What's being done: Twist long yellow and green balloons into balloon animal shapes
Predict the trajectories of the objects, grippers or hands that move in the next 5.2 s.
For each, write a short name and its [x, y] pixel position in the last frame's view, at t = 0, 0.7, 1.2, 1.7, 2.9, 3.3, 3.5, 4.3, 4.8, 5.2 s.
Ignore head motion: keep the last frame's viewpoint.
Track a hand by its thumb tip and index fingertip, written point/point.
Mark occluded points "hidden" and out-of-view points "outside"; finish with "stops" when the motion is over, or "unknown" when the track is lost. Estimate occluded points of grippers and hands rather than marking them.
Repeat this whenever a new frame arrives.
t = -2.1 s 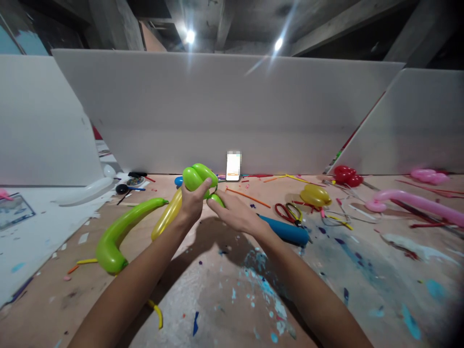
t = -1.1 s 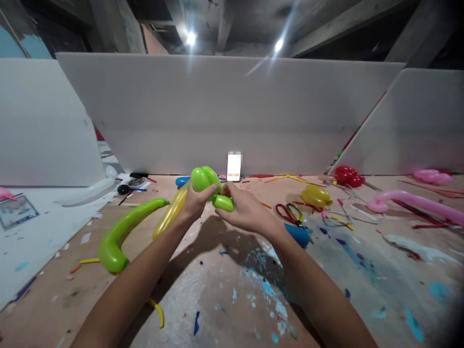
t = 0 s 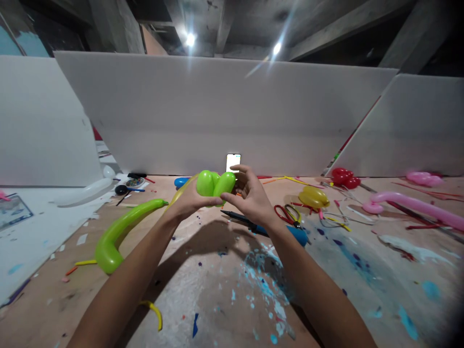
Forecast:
twisted green balloon: [215, 185] [215, 191] [215, 188] [214, 187] [205, 179] [209, 179] [217, 181] [214, 188] [218, 200] [219, 193]
left hand: [223, 200]/[221, 177] [227, 198]/[229, 184] [226, 205]/[219, 174] [222, 200]/[215, 172] [215, 179]/[203, 169] [217, 179]/[211, 174] [217, 180]/[214, 173] [220, 193]/[225, 183] [222, 190]/[227, 187] [222, 200]/[224, 175]
right hand: [222, 194]/[228, 171] [227, 189]/[224, 175] [224, 187]/[225, 203] [220, 191]/[224, 194] [220, 185]/[218, 197] [227, 185]/[226, 197] [231, 183]/[231, 195] [224, 193]/[218, 197] [228, 186]/[226, 193] [230, 184]/[232, 192]

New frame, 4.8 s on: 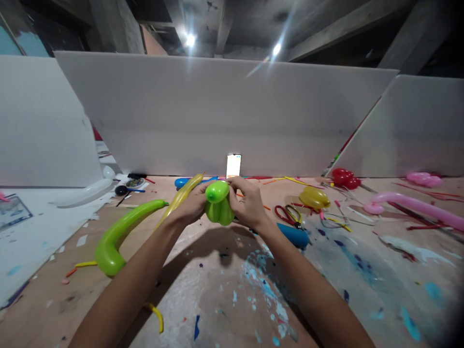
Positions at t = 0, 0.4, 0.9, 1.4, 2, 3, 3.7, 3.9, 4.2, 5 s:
twisted green balloon: [219, 201] [221, 194] [220, 211] [219, 203] [224, 205] [225, 201] [228, 201] [228, 201] [227, 200] [223, 206]
left hand: [224, 190]/[228, 188] [223, 201]/[225, 176] [224, 203]/[228, 193] [225, 216]/[224, 192] [232, 212]/[225, 194] [235, 209]/[226, 186] [238, 220]/[234, 186] [234, 216]/[231, 184] [230, 214]/[229, 184] [228, 212]/[234, 202]
right hand: [229, 186]/[228, 194] [232, 184]/[233, 193] [228, 193]/[226, 199] [229, 187]/[233, 196] [232, 179]/[234, 190] [231, 179]/[234, 187] [234, 179]/[237, 187] [233, 179]/[236, 186] [235, 180]/[236, 187] [235, 185]/[236, 194]

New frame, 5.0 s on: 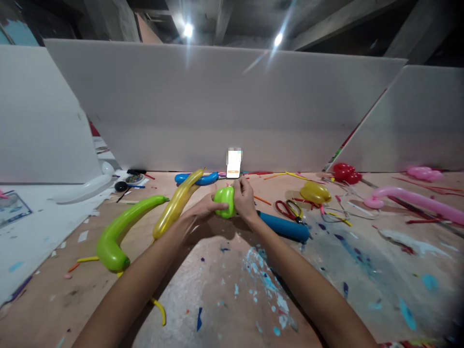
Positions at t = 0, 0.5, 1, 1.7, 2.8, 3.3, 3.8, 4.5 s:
left hand: [229, 207]/[235, 196] [229, 208]/[230, 185] [227, 202]/[225, 188] [222, 203]/[220, 192] [227, 207]/[220, 199] unknown
right hand: [236, 180]/[237, 189] [233, 177]/[235, 187] [225, 194]/[221, 189] [222, 200]/[226, 191] [224, 196]/[228, 194] [226, 193]/[231, 195] [225, 191]/[229, 194] [228, 190]/[228, 187]

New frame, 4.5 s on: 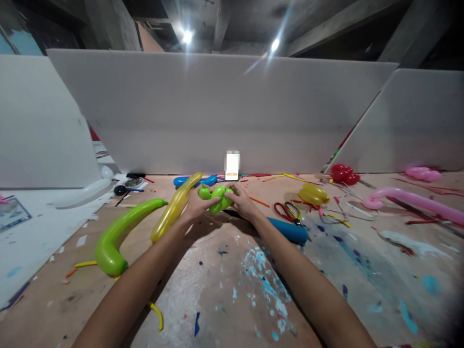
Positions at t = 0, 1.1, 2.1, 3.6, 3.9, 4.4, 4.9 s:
twisted green balloon: [217, 198] [222, 191] [225, 195] [228, 203] [226, 199] [227, 196] [225, 206]
right hand: [225, 193]/[226, 190] [230, 180]/[230, 179] [232, 178]/[230, 179] [255, 180]/[246, 180] [252, 187]/[246, 168] [241, 187]/[233, 173] [239, 180]/[232, 170]

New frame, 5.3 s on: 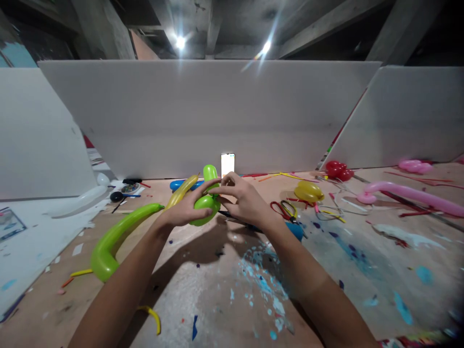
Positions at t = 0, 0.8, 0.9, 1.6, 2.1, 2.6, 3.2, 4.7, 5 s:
twisted green balloon: [207, 198] [214, 183] [212, 186] [199, 204] [210, 181] [208, 190] [208, 177] [215, 189] [217, 190]
left hand: [213, 213]/[220, 180] [215, 197]/[199, 189] [214, 198]/[201, 181] [206, 195]/[211, 187] [205, 187]/[206, 186] [212, 201]/[211, 199] [210, 196]/[205, 188] [215, 196]/[217, 192] [216, 197]/[217, 195]
right hand: [220, 197]/[211, 195] [222, 188]/[226, 192] [221, 191]/[224, 195] [215, 188]/[218, 191] [216, 183]/[217, 187] [214, 186]/[214, 190] [211, 187]/[212, 190] [215, 197]/[210, 200] [217, 199]/[211, 204]

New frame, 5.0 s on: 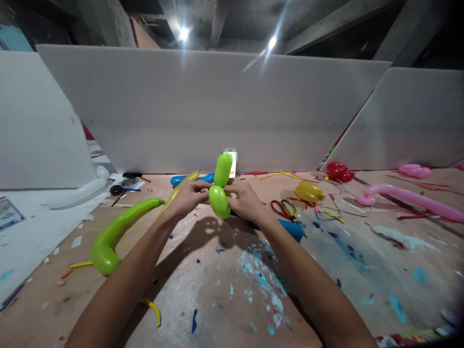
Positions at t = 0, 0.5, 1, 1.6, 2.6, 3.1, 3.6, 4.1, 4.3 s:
twisted green balloon: [220, 187] [219, 182] [214, 189] [214, 182] [222, 188] [218, 189] [219, 186] [208, 186] [213, 186]
left hand: [219, 193]/[220, 191] [214, 188]/[218, 186] [204, 190]/[211, 191] [208, 193]/[208, 187] [218, 186]/[219, 190] [217, 185]/[222, 183] [220, 196]/[217, 186] [213, 187]/[209, 182] [213, 187]/[211, 181]
right hand: [220, 195]/[214, 200] [220, 192]/[219, 200] [217, 194]/[215, 201] [211, 196]/[217, 183] [221, 182]/[215, 180] [220, 181]/[213, 179] [219, 182]/[224, 173] [218, 183]/[218, 183] [218, 186]/[215, 174]

